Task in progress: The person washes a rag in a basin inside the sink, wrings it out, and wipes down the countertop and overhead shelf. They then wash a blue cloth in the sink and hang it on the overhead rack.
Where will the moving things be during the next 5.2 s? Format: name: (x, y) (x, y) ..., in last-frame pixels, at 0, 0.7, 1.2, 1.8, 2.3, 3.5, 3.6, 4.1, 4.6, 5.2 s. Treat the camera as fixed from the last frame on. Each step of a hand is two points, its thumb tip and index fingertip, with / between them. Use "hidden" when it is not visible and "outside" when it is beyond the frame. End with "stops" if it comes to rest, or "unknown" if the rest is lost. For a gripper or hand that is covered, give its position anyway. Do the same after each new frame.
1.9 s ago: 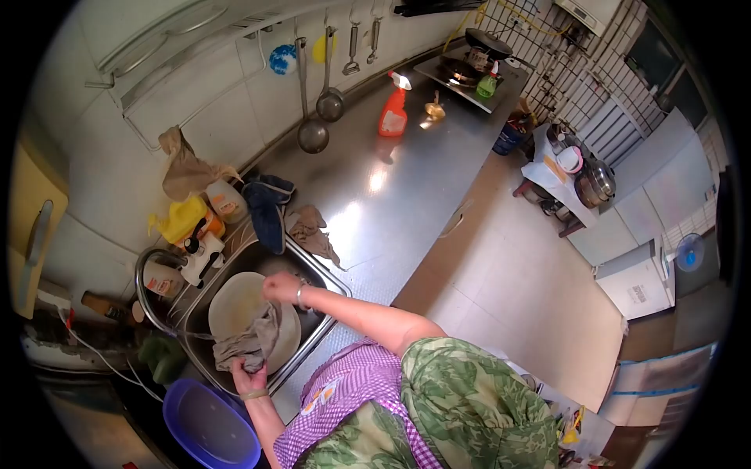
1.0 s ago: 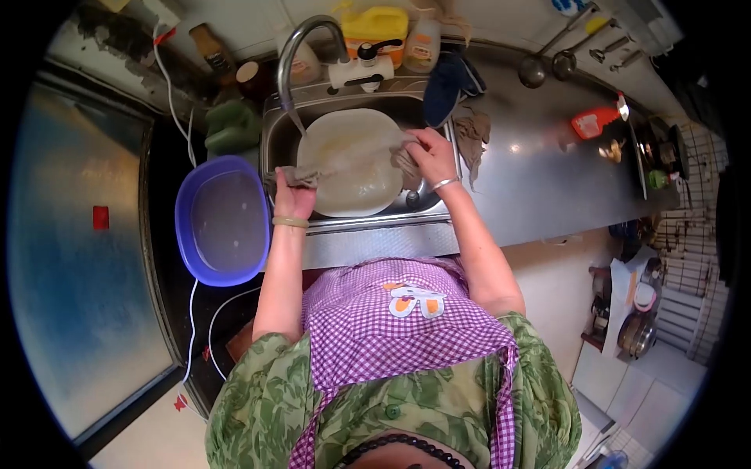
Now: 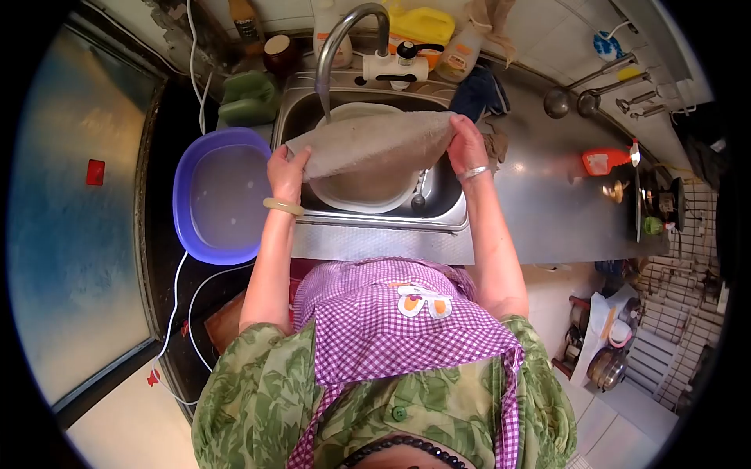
grey-beige rag: (370, 145) (361, 161) (351, 164) (351, 164) (343, 167) (346, 180) (345, 168) (359, 144) (352, 114) (348, 157)
left hand: (308, 148)/(303, 143) (322, 171)/(308, 170) (330, 178)/(326, 157) (332, 151)/(333, 160) (330, 151)/(335, 153) (329, 183)/(316, 174) (328, 173)/(315, 164) (350, 156)/(343, 145) (321, 138)/(315, 126) (348, 187)/(331, 161)
right hand: (453, 117)/(449, 119) (410, 171)/(418, 163) (371, 160)/(372, 141) (354, 153)/(360, 143) (342, 139)/(350, 142) (360, 176)/(359, 171) (363, 165)/(360, 161) (375, 134)/(378, 133) (383, 95)/(388, 100) (368, 160)/(362, 145)

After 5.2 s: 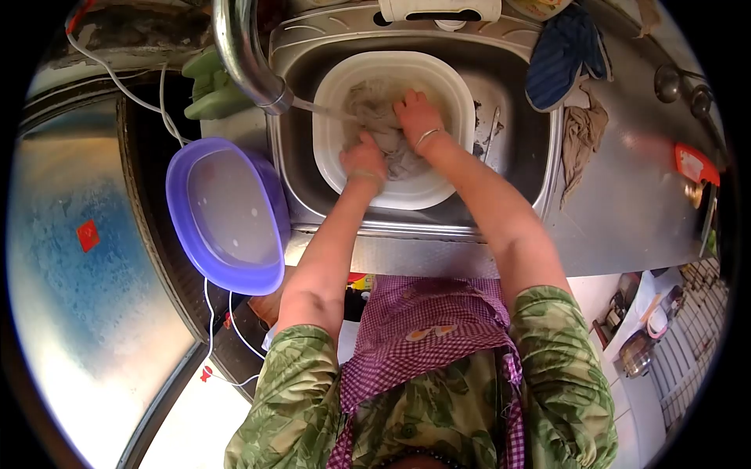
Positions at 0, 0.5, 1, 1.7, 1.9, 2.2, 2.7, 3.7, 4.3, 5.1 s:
grey-beige rag: (381, 123) (356, 147) (385, 127) (391, 145) (381, 155) (345, 180) (340, 173) (390, 146) (354, 147) (355, 156)
left hand: (386, 163)/(359, 128) (328, 123)/(354, 109) (351, 121)/(348, 123) (368, 160)/(345, 147) (354, 174)/(338, 146) (342, 222)/(319, 158) (301, 207)/(299, 163) (359, 131)/(374, 130) (347, 131)/(365, 126) (335, 158)/(316, 141)
right hand: (410, 127)/(399, 104) (337, 197)/(339, 179) (398, 112)/(411, 100) (416, 101)/(423, 103) (422, 91)/(424, 88) (399, 155)/(375, 136) (397, 125)/(394, 111) (380, 97)/(393, 94) (337, 169)/(345, 152) (398, 143)/(400, 117)

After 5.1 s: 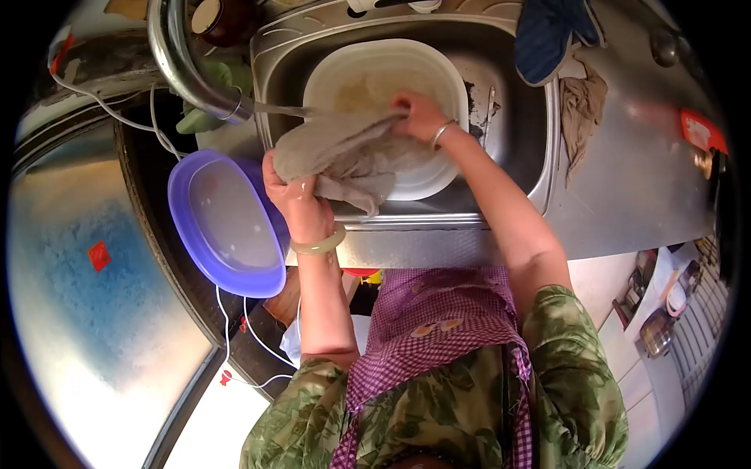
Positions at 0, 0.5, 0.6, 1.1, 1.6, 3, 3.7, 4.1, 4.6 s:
grey-beige rag: (344, 152) (381, 137) (373, 144) (376, 139) (348, 140) (323, 155) (362, 126) (353, 158) (418, 230)
left hand: (318, 157)/(298, 143) (351, 126)/(346, 126) (331, 120)/(345, 114) (338, 118)/(348, 116) (352, 127)/(354, 118) (305, 125)/(334, 107) (334, 120)/(366, 122) (332, 140)/(353, 130) (419, 262)/(439, 209)
right hand: (390, 134)/(390, 108) (390, 108)/(392, 88) (359, 146)/(357, 125) (382, 92)/(394, 80) (337, 140)/(345, 132) (329, 211)/(333, 188) (361, 138)/(368, 103) (342, 150)/(362, 141) (345, 164)/(371, 147)

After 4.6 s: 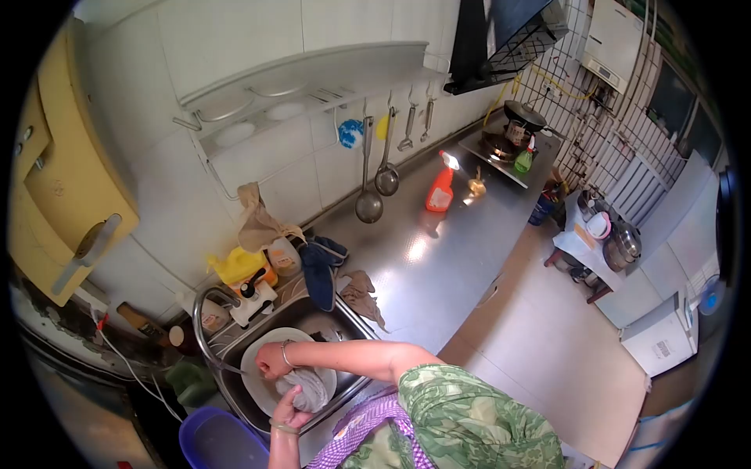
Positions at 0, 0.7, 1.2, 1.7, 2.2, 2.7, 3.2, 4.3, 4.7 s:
grey-beige rag: (304, 388) (295, 389) (298, 381) (290, 384) (281, 391) (306, 381) (302, 378) (291, 411) (291, 413)
white plastic basin: (287, 373) (287, 373) (287, 373) (287, 373) (287, 373) (287, 373) (289, 373) (287, 348) (283, 366)
left hand: (300, 389)/(304, 375) (290, 405)/(303, 377) (311, 379)/(314, 373) (284, 391)/(294, 376) (278, 402)/(287, 386) (319, 375)/(319, 373) (322, 388)/(316, 388) (313, 419)/(296, 414) (313, 419)/(297, 414)
right hand: (265, 378)/(271, 370) (276, 370)/(268, 384) (279, 374)/(272, 356) (267, 355)/(253, 362) (262, 380)/(259, 371) (280, 383)/(277, 372) (285, 357)/(287, 349) (258, 364)/(256, 359) (306, 341)/(308, 340)

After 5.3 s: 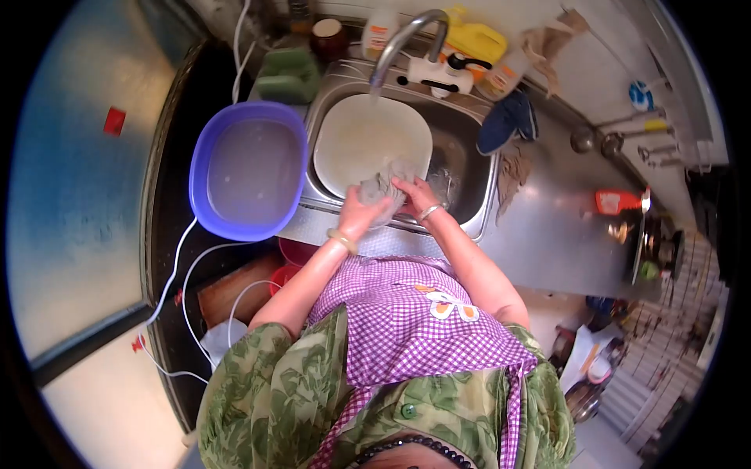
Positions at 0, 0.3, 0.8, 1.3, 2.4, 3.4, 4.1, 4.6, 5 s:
grey-beige rag: (386, 189) (367, 193) (380, 179) (382, 171) (376, 155) (381, 171) stops
left hand: (389, 202)/(363, 188) (346, 181)/(352, 177) (360, 169)/(365, 165) (358, 155)/(374, 151) (364, 126)/(368, 129) (361, 187)/(353, 190) stops
right hand: (394, 181)/(395, 180) (409, 189)/(402, 187) (421, 160)/(417, 160) (468, 152)/(444, 147) (456, 157)/(465, 163) (440, 214)/(446, 218) (441, 217)/(445, 226) stops

